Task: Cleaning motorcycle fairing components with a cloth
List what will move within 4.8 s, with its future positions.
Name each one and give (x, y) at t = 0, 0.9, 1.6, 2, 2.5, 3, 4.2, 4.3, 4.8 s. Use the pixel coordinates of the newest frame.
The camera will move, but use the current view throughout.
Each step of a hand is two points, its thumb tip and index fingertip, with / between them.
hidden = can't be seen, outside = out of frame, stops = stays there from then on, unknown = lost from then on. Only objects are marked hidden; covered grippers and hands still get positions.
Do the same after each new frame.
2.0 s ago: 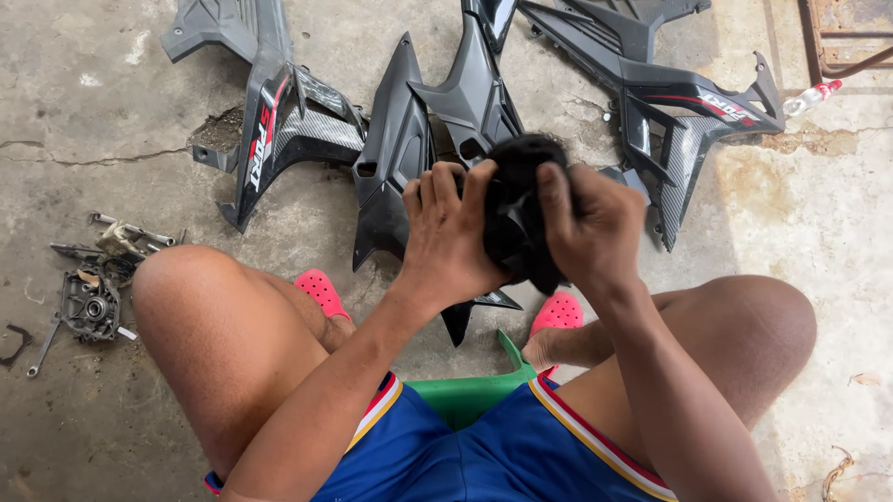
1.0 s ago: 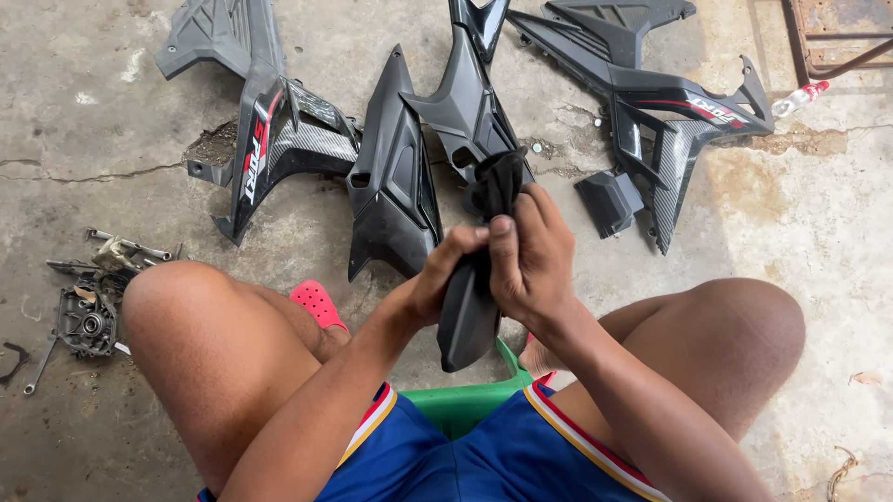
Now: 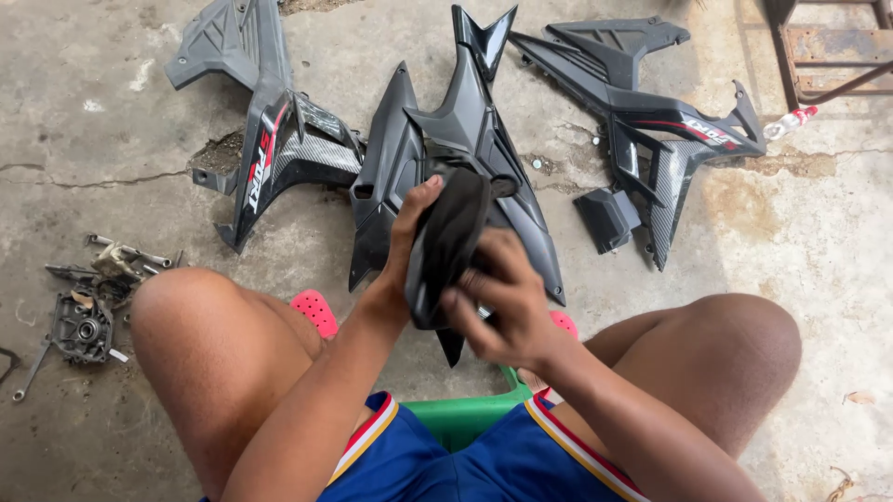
black plastic fairing cover: (435, 265) (457, 246) (428, 227) (441, 227) (477, 242) (483, 235) (508, 233) (507, 239) (498, 210)
black cloth: (455, 230) (472, 170) (441, 186) (465, 166) (538, 224) (532, 273) (579, 224) (580, 224) (576, 207)
left hand: (433, 179)/(461, 200) (448, 177)/(481, 173) (445, 155)/(487, 162) (416, 143)/(461, 133) (459, 165)/(480, 217) (485, 200)/(498, 230) (513, 240)/(509, 227) (512, 246)/(509, 243) (501, 213)/(488, 207)
right hand: (447, 283)/(459, 282) (472, 262)/(464, 202) (438, 303)/(425, 239) (478, 247)/(472, 188) (505, 213)/(502, 224) (525, 194)/(520, 211) (504, 224)/(516, 203) (506, 222)/(522, 204) (532, 212)/(533, 211)

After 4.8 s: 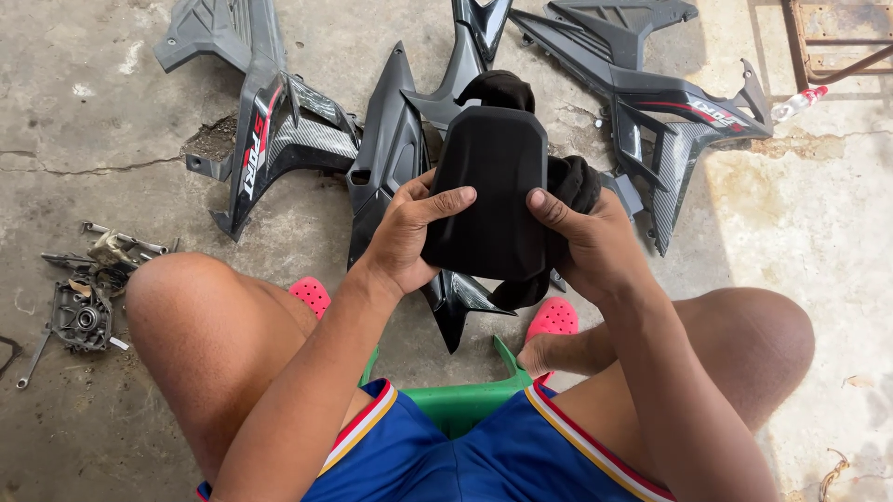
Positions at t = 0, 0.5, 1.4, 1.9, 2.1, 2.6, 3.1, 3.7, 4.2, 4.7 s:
black plastic fairing cover: (488, 192) (497, 218) (494, 211) (495, 203) (492, 210) (490, 203) (493, 202) (472, 178) (439, 182) (477, 185)
black cloth: (569, 188) (570, 199) (563, 202) (559, 204) (562, 208) (565, 200) (550, 186) (510, 152) (502, 170) (557, 190)
left hand: (490, 195)/(477, 189) (509, 236)/(505, 222) (519, 243)/(501, 222) (523, 240)/(485, 212) (499, 231)/(472, 198) (483, 221)/(457, 194) (492, 224)/(459, 171) (470, 271)/(474, 135) (437, 271)/(441, 143) (447, 289)/(475, 139)
right hand: (524, 194)/(525, 193) (534, 195)/(534, 228) (520, 205)/(532, 240) (500, 240)/(508, 227) (501, 253)/(506, 230) (501, 234)/(503, 211) (491, 237)/(506, 233) (492, 247)/(467, 202) (550, 191)/(526, 196) (544, 238)/(510, 184)

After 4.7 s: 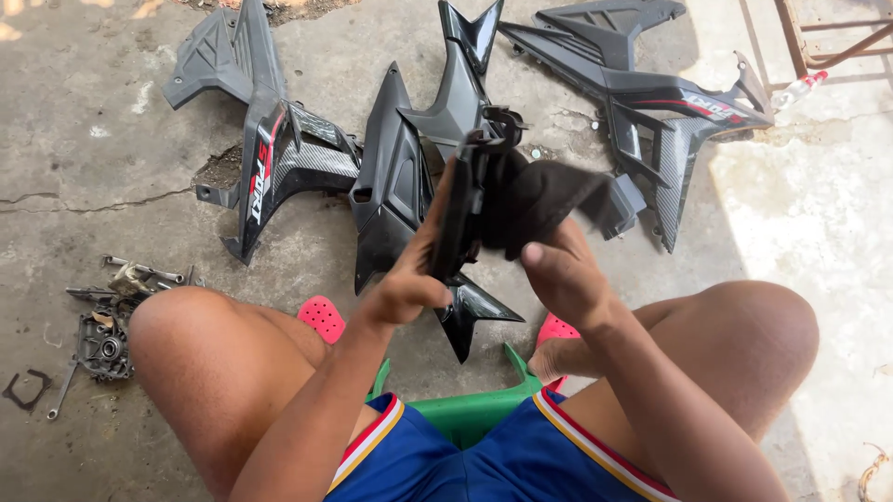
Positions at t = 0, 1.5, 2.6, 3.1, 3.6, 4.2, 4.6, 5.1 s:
black plastic fairing cover: (463, 202) (476, 205) (432, 176) (487, 218) (507, 250) (520, 273) (527, 289) (514, 274)
black cloth: (541, 202) (561, 190) (490, 235) hidden hidden hidden hidden hidden
left hand: (440, 305)/(459, 158) (479, 280)/(486, 160) (468, 218)/(402, 132) (513, 277)/(486, 195) (520, 299)/(528, 245) (519, 348)/(543, 271) (530, 353)/(554, 290) (514, 346)/(531, 261)
right hand: (531, 250)/(496, 199) (511, 197)/(524, 183) (451, 244)/(452, 250) (495, 228)/(477, 233) (499, 230)/(491, 241) (526, 227)/(526, 240) (493, 221)/(501, 243) (485, 230)/(504, 262)

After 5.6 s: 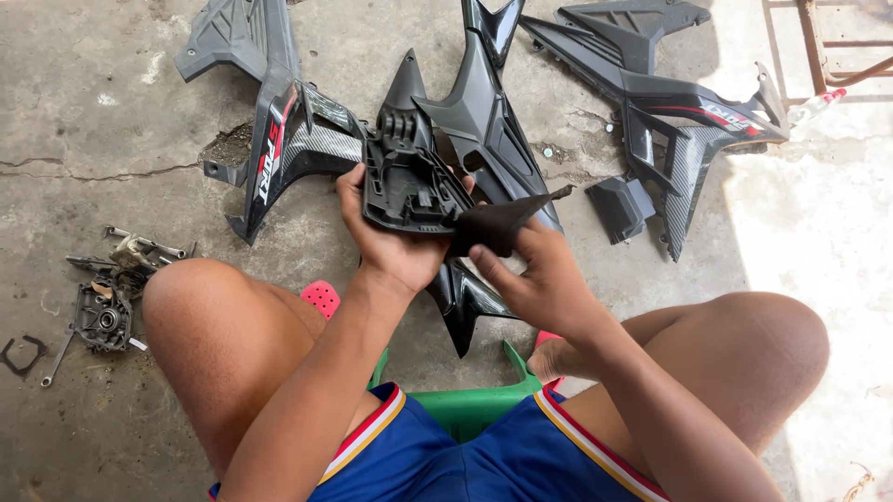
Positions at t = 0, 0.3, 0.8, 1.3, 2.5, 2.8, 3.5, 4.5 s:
black plastic fairing cover: (410, 184) (414, 183) (434, 186) (432, 187) (442, 176) (459, 194) (468, 206) (492, 222)
black cloth: (500, 223) (499, 222) (498, 245) (484, 190) (499, 231) (495, 200) (492, 220) (509, 249)
left hand: (361, 158)/(417, 144) (367, 155)/(421, 144) (394, 160)/(452, 153) (393, 164)/(445, 141) (415, 175)/(451, 147) (445, 176)/(464, 155) (458, 185)/(490, 178) (488, 196)/(515, 179)
right hand: (467, 246)/(471, 236) (450, 248)/(477, 250) (471, 266)/(495, 260) (469, 246)/(469, 210) (534, 235)/(524, 192) (473, 263)/(475, 230) (497, 237)/(495, 231) (487, 240)/(495, 220)

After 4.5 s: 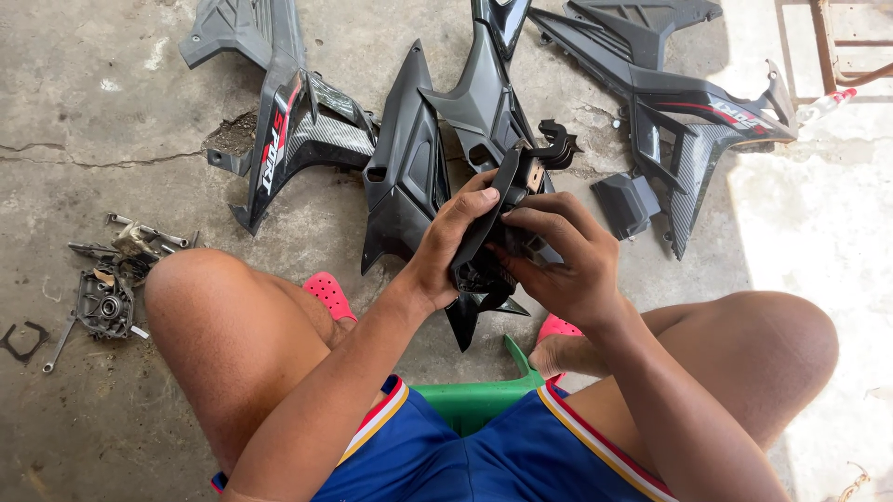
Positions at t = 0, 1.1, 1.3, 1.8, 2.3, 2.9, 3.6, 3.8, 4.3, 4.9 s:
black plastic fairing cover: (500, 216) (497, 218) (497, 213) (496, 211) (495, 214) (467, 178) (488, 202) (480, 171) (486, 187) (465, 185)
black cloth: (516, 244) (516, 245) (514, 259) (599, 198) (558, 243) (515, 229) (494, 237) (479, 212) (509, 206) (499, 219)
left hand: (496, 190)/(524, 174) (497, 192)/(524, 177) (494, 191)/(521, 176) (457, 196)/(498, 183) (474, 198)/(507, 192) (437, 162)/(488, 143) (483, 179)/(495, 145) (462, 164)/(471, 181) (476, 166)/(490, 133) (456, 182)/(486, 138)
right hand: (494, 235)/(503, 215) (502, 230)/(515, 214) (517, 222)/(511, 222) (616, 154)/(638, 141) (553, 219)/(542, 211) (513, 233)/(508, 210) (485, 224)/(504, 203) (479, 230)/(487, 187) (518, 188)/(511, 176) (535, 175)/(541, 158)

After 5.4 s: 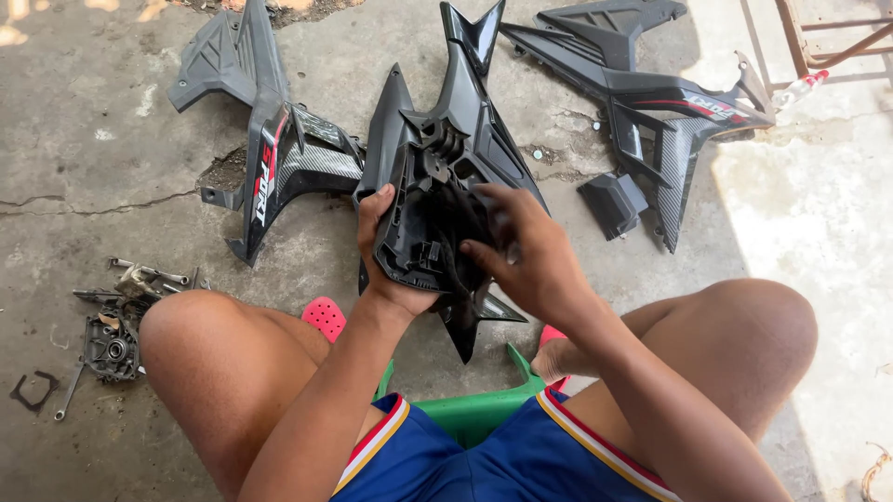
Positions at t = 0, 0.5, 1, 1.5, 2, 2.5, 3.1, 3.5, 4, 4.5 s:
black plastic fairing cover: (426, 216) (442, 204) (430, 223) (440, 211) (456, 218) (455, 217) (459, 206) (449, 211) (427, 186) (444, 211)
black cloth: (467, 237) (469, 224) (461, 241) (532, 205) (505, 224) (505, 203) (518, 187) (497, 214) (535, 229) (477, 201)
left hand: (386, 187)/(438, 176) (425, 191)/(421, 143) (422, 202)/(423, 143) (415, 194)/(468, 167) (462, 226)/(459, 132) (471, 209)/(429, 135) (447, 237)/(429, 160) (427, 258)/(426, 178) (411, 219)/(414, 152) (410, 209)/(439, 187)
right hand: (466, 245)/(473, 207) (488, 250)/(480, 218) (452, 269)/(436, 252) (549, 200)/(543, 170) (505, 234)/(491, 215) (490, 231)/(492, 209) (502, 194)/(514, 205) (474, 238)/(511, 229) (549, 184)/(542, 176) (464, 227)/(473, 206)

